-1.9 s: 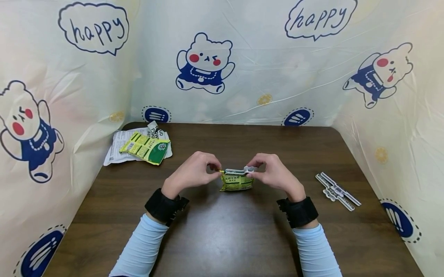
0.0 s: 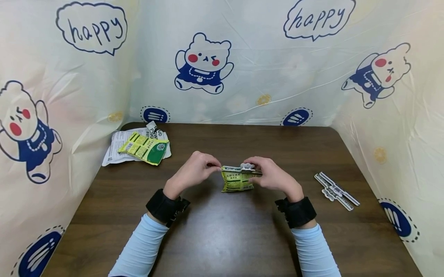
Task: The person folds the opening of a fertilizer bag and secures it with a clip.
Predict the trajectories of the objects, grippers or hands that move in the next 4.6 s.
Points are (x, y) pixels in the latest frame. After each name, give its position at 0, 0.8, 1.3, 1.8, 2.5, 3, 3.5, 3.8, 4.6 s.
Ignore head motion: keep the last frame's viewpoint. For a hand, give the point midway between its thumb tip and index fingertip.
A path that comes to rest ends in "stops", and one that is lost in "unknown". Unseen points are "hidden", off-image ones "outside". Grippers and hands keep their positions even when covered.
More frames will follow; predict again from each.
yellow-green fertilizer bag: (237, 182) (238, 177) (237, 176) (234, 175) (236, 174) (249, 164) (254, 162) (254, 161) (262, 151)
white plastic bag clip: (241, 169) (241, 161) (240, 162) (241, 163) (244, 161) (256, 154) (259, 152) (259, 151) (266, 142)
left hand: (215, 170) (217, 197) (221, 199) (221, 199) (218, 203) stops
right hand: (240, 173) (243, 163) (238, 164) (225, 181) (226, 185) (237, 175) (240, 175) (241, 176) (248, 168)

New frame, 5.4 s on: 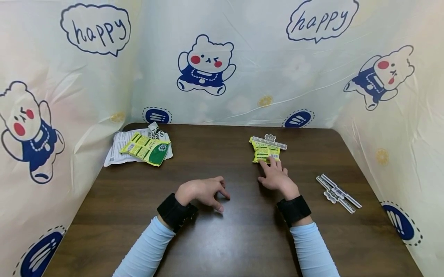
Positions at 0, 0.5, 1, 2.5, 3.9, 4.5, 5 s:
yellow-green fertilizer bag: (146, 149) (146, 149) (146, 149) (146, 149) (169, 150) (183, 155) (183, 155)
left hand: (220, 205) (221, 206) (222, 207) (178, 149) (163, 156) (172, 159) (175, 152)
right hand: (252, 169) (254, 166) (254, 162) (246, 175) stops

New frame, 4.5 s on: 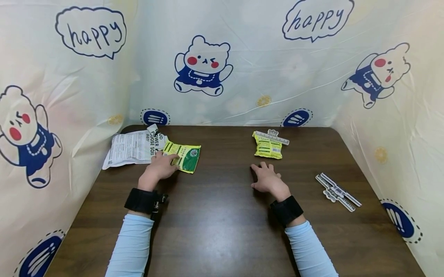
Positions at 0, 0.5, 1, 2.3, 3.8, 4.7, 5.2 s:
yellow-green fertilizer bag: (181, 156) (181, 156) (185, 158) (205, 164) (232, 183) (231, 191) (231, 181)
left hand: (171, 161) (173, 154) (178, 158) (191, 162) (220, 180) (225, 187) (224, 192)
right hand: (244, 174) (245, 175) (244, 175) (245, 175) (242, 189) (242, 204) (239, 186)

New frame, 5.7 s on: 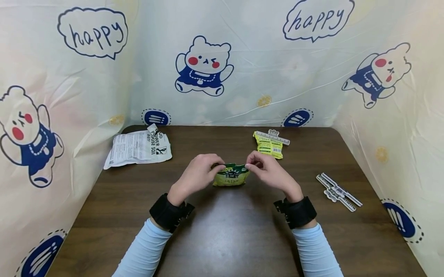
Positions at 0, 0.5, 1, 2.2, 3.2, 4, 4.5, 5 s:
left hand: (219, 168) (218, 165) (228, 172) (226, 175) stops
right hand: (240, 167) (241, 166) (238, 171) (238, 176) stops

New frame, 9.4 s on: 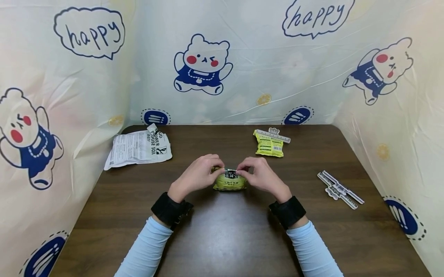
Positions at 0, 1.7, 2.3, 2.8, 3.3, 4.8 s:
white plastic bag clip: (336, 192) (336, 192) (336, 192) (336, 192) (336, 192) (309, 180)

